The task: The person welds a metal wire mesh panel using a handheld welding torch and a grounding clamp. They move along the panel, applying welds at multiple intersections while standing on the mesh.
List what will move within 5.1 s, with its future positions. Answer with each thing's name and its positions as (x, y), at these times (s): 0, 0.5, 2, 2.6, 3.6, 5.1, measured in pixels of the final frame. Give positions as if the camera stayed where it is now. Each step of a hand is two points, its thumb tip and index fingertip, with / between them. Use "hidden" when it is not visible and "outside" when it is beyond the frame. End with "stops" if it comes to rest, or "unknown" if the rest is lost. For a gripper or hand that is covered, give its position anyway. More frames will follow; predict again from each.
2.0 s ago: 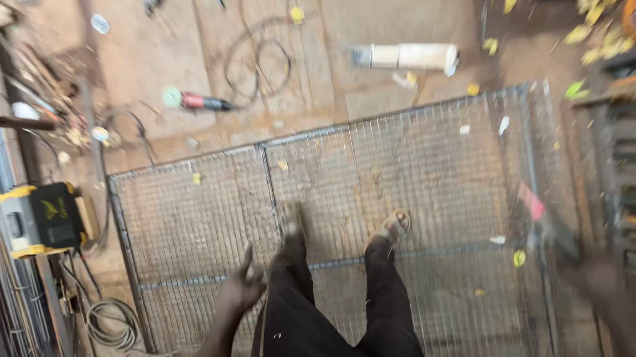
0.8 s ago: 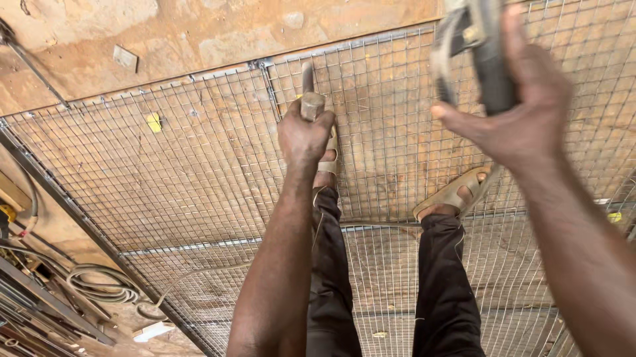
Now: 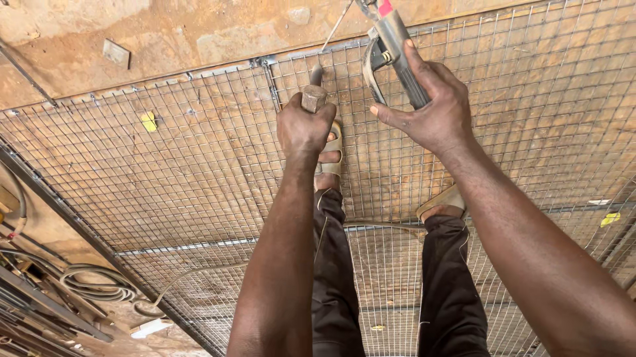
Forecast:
red and black welding electrode holder: (395, 45) (392, 40) (394, 42) (538, 56) (509, 36) (505, 27)
steel chisel-like hand tool: (314, 91) (316, 89) (313, 89) (382, 88) (409, 68) (405, 67)
left hand: (328, 108)/(315, 99) (329, 104)/(319, 103) (327, 100)/(311, 98) (395, 109)/(370, 95) (426, 76)/(399, 77) (421, 76)/(397, 79)
right hand: (376, 113)/(412, 39) (373, 114)/(411, 39) (377, 115)/(410, 44) (481, 114)/(564, 51) (460, 108)/(532, 40) (465, 104)/(525, 35)

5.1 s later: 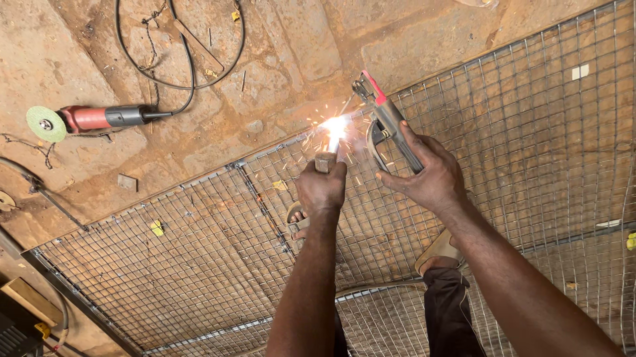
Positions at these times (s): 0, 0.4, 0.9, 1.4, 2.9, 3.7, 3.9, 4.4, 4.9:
red and black welding electrode holder: (389, 117) (390, 129) (591, 195) (559, 72) (517, 73) (517, 75) (519, 75) (514, 77) (514, 104)
steel chisel-like hand tool: (327, 158) (329, 158) (347, 149) (403, 145) (417, 120) (417, 122) (418, 121) (418, 118) (424, 124)
left hand: (339, 163)/(327, 167) (344, 160)/(332, 166) (360, 156)/(345, 157) (418, 159)/(397, 154) (436, 124)/(415, 138) (436, 123)/(414, 136) (436, 122)/(417, 133) (436, 122)/(418, 132) (441, 129)/(420, 136)
right hand: (382, 178)/(404, 120) (385, 188)/(398, 135) (525, 258)/(620, 209) (537, 156)/(594, 73) (498, 143)/(544, 72) (499, 144)/(544, 75) (500, 143)/(547, 73) (496, 146)/(541, 77) (501, 167)/(555, 98)

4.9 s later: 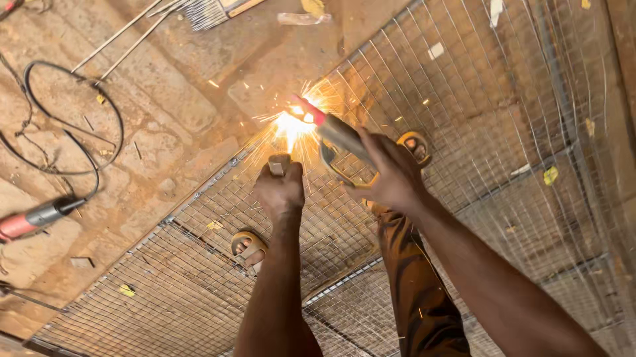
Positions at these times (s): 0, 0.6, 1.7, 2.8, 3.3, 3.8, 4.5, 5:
red and black welding electrode holder: (336, 132) (426, 145) (404, 134) (403, 133) (402, 133) (406, 131) (501, 106) (492, 85)
steel chisel-like hand tool: (281, 161) (354, 101) (357, 80) (365, 77) (362, 79) (363, 80) (397, 84) (444, 38)
left hand: (295, 163)/(285, 169) (362, 121)/(345, 114) (371, 83)/(347, 94) (377, 85)/(357, 94) (374, 87)/(356, 93) (375, 89)/(356, 93) (402, 104)/(393, 90) (451, 59)/(430, 52)
right hand: (348, 187)/(363, 120) (378, 178)/(430, 149) (362, 162)/(413, 142) (364, 160)/(410, 141) (361, 157)/(413, 139) (367, 154)/(415, 135) (441, 131)/(513, 114) (445, 116)/(499, 98)

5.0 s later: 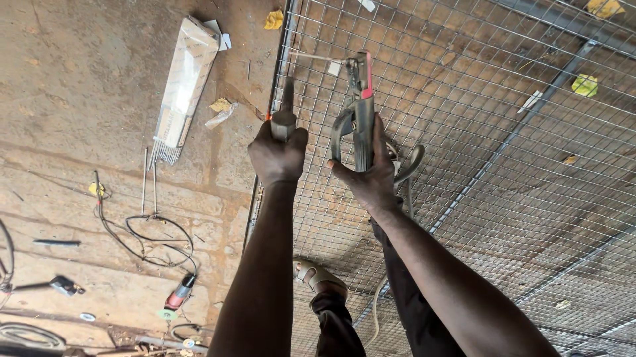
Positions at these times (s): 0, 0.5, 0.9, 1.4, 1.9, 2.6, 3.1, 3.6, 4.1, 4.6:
red and black welding electrode holder: (363, 111) (351, 109) (343, 108) (344, 113) (345, 111) (339, 117) (379, 108) (421, 126) (401, 114) (359, 89)
steel chisel-like hand tool: (284, 115) (279, 108) (275, 97) (274, 100) (274, 98) (279, 101) (282, 100) (279, 44) outside outside
left hand: (297, 130)/(285, 128) (287, 118)/(279, 119) (284, 101)/(278, 105) (284, 103)/(280, 106) (285, 104)/(282, 104) (290, 98)/(278, 107) (293, 114)/(279, 118) (289, 51)/(276, 58) outside outside
right hand: (330, 166)/(378, 116) (323, 162)/(368, 114) (317, 162)/(362, 113) (315, 164)/(360, 117) (317, 160)/(360, 115) (317, 164)/(358, 115) (341, 167)/(396, 122) (368, 169)/(437, 138) (351, 155)/(413, 124) (312, 131)/(373, 102)

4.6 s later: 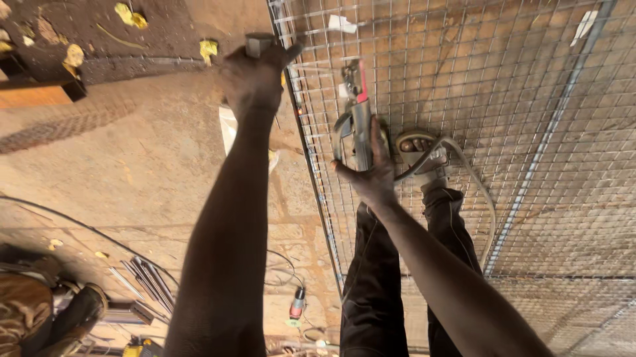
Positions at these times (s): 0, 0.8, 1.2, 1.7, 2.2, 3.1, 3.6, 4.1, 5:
red and black welding electrode holder: (360, 114) (354, 109) (349, 105) (349, 104) (350, 104) (347, 102) (347, 106) (498, 160) outside
steel chisel-like hand tool: (268, 48) (283, 41) (288, 47) (283, 43) (284, 46) (283, 45) (277, 53) (278, 55) (386, 256)
left hand: (288, 43)/(278, 69) (304, 36)/(281, 54) (310, 31)/(287, 51) (305, 39)/(287, 53) (307, 36)/(288, 54) (306, 35)/(290, 51) (287, 46)/(276, 65) (301, 56)/(255, 62) (384, 261)/(381, 259)
right hand: (332, 165)/(377, 119) (327, 158)/(370, 110) (326, 152)/(366, 105) (325, 154)/(367, 105) (324, 152)/(367, 105) (323, 150)/(363, 102) (325, 149)/(362, 101) (462, 207)/(490, 165) outside

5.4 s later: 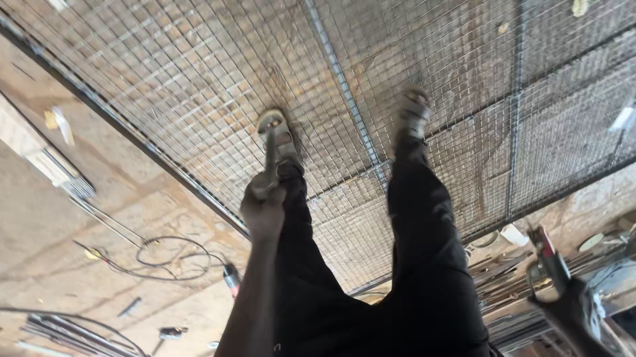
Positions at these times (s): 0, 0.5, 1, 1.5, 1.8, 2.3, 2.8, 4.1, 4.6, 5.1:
red and black welding electrode holder: (552, 263) (480, 130) (425, 139) (413, 147) (412, 147) (414, 144) (409, 145) (412, 143) (415, 105) (397, 101)
steel chisel-like hand tool: (267, 174) (356, 161) (370, 169) (369, 163) (366, 163) (368, 163) (369, 165) (370, 164) (363, 157) (363, 136)
left hand: (277, 190)/(269, 180) (367, 169)/(358, 168) (380, 176)/(371, 177) (379, 168)/(372, 169) (375, 166)/(368, 170) (377, 167)/(370, 170) (378, 168)/(370, 169) (379, 169)/(372, 170) (371, 163)/(365, 159) (369, 141)/(365, 140)
right hand: (521, 264)/(557, 247) (474, 164)/(495, 126) (434, 174)/(436, 135) (426, 179)/(422, 143) (425, 179)/(422, 143) (421, 174)/(423, 140) (416, 173)/(418, 141) (419, 173)/(421, 140) (413, 144)/(427, 106) (402, 139)/(408, 98)

